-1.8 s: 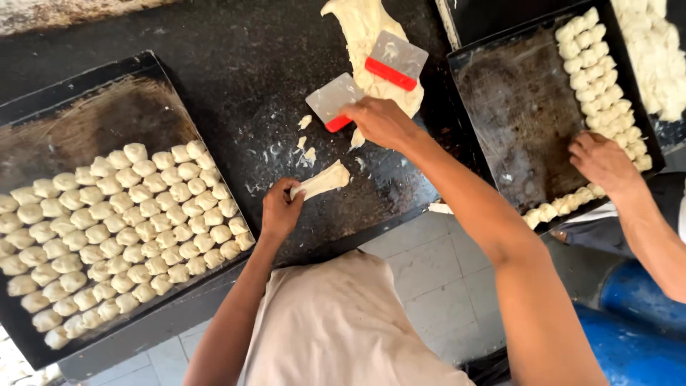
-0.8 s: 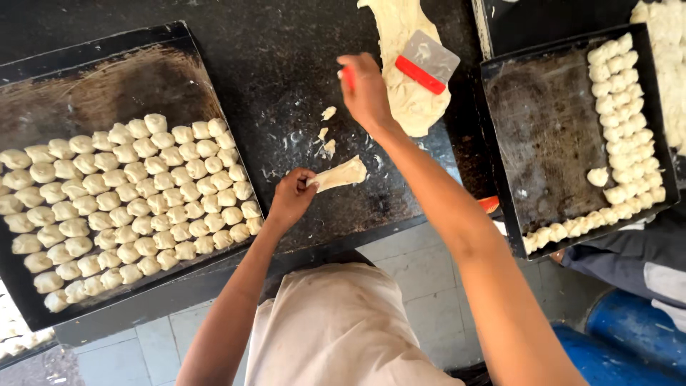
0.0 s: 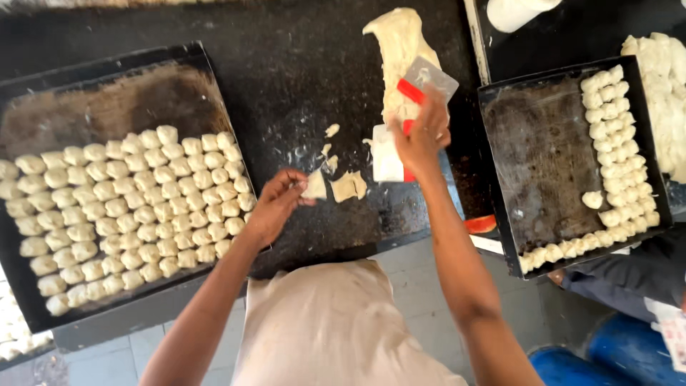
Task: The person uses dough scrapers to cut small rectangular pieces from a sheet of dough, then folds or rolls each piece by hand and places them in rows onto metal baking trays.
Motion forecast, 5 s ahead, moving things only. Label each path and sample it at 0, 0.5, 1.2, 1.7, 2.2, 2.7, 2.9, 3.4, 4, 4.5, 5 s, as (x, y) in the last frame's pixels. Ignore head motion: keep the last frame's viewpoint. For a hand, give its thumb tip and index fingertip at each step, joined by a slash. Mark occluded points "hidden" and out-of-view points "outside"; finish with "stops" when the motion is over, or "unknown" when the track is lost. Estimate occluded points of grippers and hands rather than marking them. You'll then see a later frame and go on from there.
small piece of dough: (314, 187) (312, 193) (266, 173) (235, 172) (216, 173) (158, 126) (184, 130) hidden hidden hidden hidden
small piece of dough: (348, 187) (348, 187) (348, 187) (348, 187) (348, 187) (348, 187) (348, 187) (345, 183) (326, 174) (322, 192) (294, 200)
left hand: (304, 190)/(307, 188) (294, 199)/(305, 183) (267, 181)/(269, 167) (223, 176)/(234, 156) (204, 181)/(222, 162) (133, 119)/(134, 94) (169, 113)/(166, 100) (238, 148)/(233, 125) (316, 193)/(321, 169) (304, 188)/(312, 178) (286, 202)/(298, 190)
right hand: (384, 127)/(413, 98) (312, 193)/(305, 175) (273, 191)/(271, 185) (251, 187)/(249, 169) (211, 196)/(206, 179) (190, 144)/(169, 124) (192, 101)/(180, 97) (348, 186)/(352, 175) (321, 186)/(331, 154) (329, 188)/(328, 169) (306, 202)/(303, 185)

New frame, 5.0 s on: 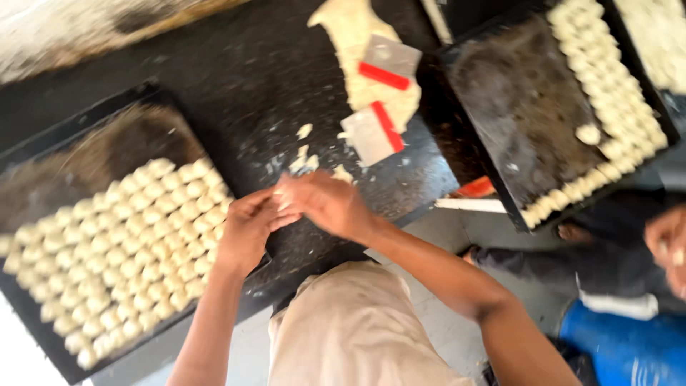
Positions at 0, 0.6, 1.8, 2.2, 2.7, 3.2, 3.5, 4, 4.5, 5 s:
red-handled dough scraper: (372, 133) (372, 133) (372, 133) (372, 133) (372, 133) (372, 133) (356, 120) (358, 119) (390, 144) (337, 101)
small piece of dough: (283, 198) (237, 197) (168, 205) (139, 158) hidden hidden hidden hidden hidden hidden
small lump of dough: (342, 175) (342, 175) (342, 175) (342, 175) (336, 166) (260, 185) (256, 181) (223, 193) (174, 249) (185, 270)
bunch of dough scraps: (304, 162) (304, 162) (304, 162) (304, 162) (304, 162) (304, 162) (304, 162) (304, 162) (370, 151) (320, 111)
left hand: (277, 202)/(286, 188) (243, 201)/(241, 191) (184, 212)/(196, 189) (128, 150)/(114, 137) (213, 157)/(205, 137) (262, 184)/(263, 172) (250, 182)/(253, 172) (222, 198)/(221, 186) (173, 249)/(165, 235) (183, 273)/(172, 256)
right hand: (294, 198)/(286, 182) (277, 190)/(275, 165) (176, 209)/(168, 179) (155, 150)/(138, 135) (334, 182)/(325, 164) (300, 174)/(303, 147) (350, 138)/(384, 95) (346, 130)/(355, 101) (370, 153)/(374, 129) (325, 113)/(333, 92)

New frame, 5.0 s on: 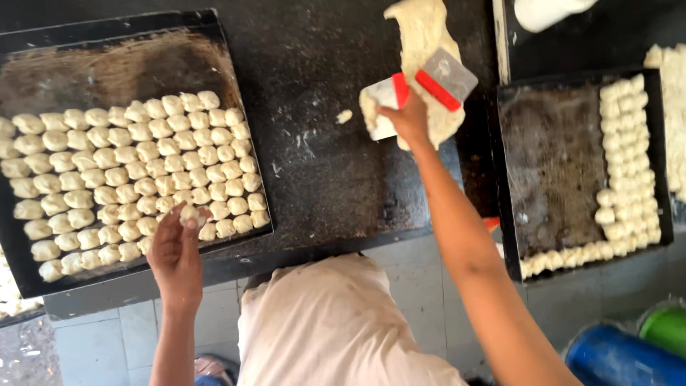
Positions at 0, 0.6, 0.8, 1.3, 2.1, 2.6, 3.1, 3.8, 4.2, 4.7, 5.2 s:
red-handled dough scraper: (385, 105) (342, 123) (345, 133) (345, 133) (345, 133) (345, 133) (345, 133) (345, 133) (345, 133) (345, 133) (333, 117)
small lump of dough: (192, 216) (232, 199) (278, 185) (313, 173) (305, 134) (288, 167) (282, 191) (190, 205) (93, 236) (65, 117) hidden
bunch of dough scraps: (368, 109) (328, 133) (323, 134) (341, 142) hidden hidden hidden hidden hidden hidden hidden
left hand: (193, 217)/(186, 198) (236, 204)/(226, 184) (277, 189)/(274, 171) (310, 167)/(311, 159) (298, 145)/(302, 119) (291, 152)/(294, 139) (300, 176)/(297, 163) (256, 173)/(258, 158) (238, 192)/(255, 167) (177, 173)/(154, 146) (198, 195)/(196, 191)
right hand: (367, 112)/(381, 96) (345, 121)/(349, 99) (325, 153)/(328, 132) (350, 144)/(344, 132) (394, 150)/(408, 127) (307, 176)/(302, 155) (309, 168)/(311, 161) (273, 193)/(262, 180) (232, 189)/(224, 155) (212, 96)/(201, 78) (321, 140)/(361, 95)

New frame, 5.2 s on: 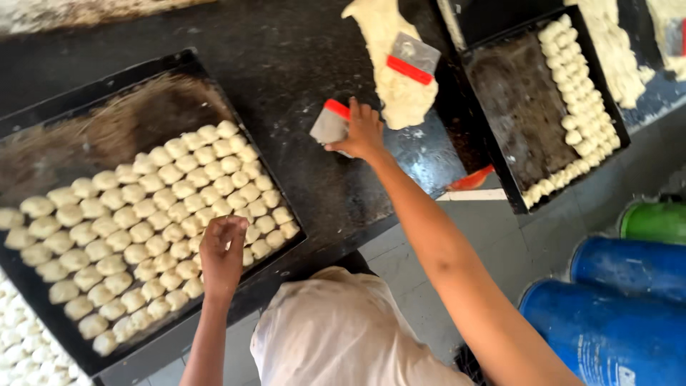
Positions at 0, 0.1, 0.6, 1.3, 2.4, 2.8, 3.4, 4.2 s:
red-handled dough scraper: (334, 125) (338, 138) (437, 152) (421, 182) stops
red-handled dough scraper: (413, 58) (413, 58) (413, 58) (498, 107) (536, 135) stops
large sheet of dough: (397, 58) (397, 58) (397, 58) (397, 58) (430, 73) (382, 93) (351, 134) (351, 134)
left hand: (245, 225)/(240, 223) (264, 212)/(262, 207) (324, 185)/(321, 181) (407, 129)/(405, 124) (380, 118)/(372, 85) (334, 191)/(316, 169) (347, 225)/(297, 205) (353, 215)/(306, 191)
right hand: (329, 149)/(354, 99) (331, 152)/(352, 114) (437, 135)/(440, 120) (500, 106)/(505, 95) (455, 115)/(454, 88) (393, 127)/(390, 104) (449, 13)/outside outside

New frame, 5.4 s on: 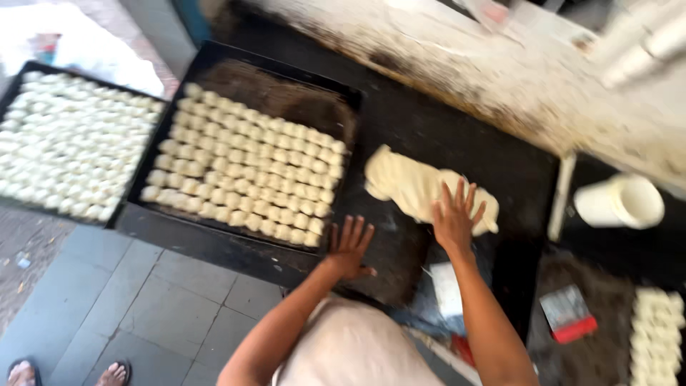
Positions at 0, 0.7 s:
left hand: (372, 274)/(367, 225) (360, 289)/(349, 249)
right hand: (423, 206)/(430, 186) (604, 205)/(607, 214)

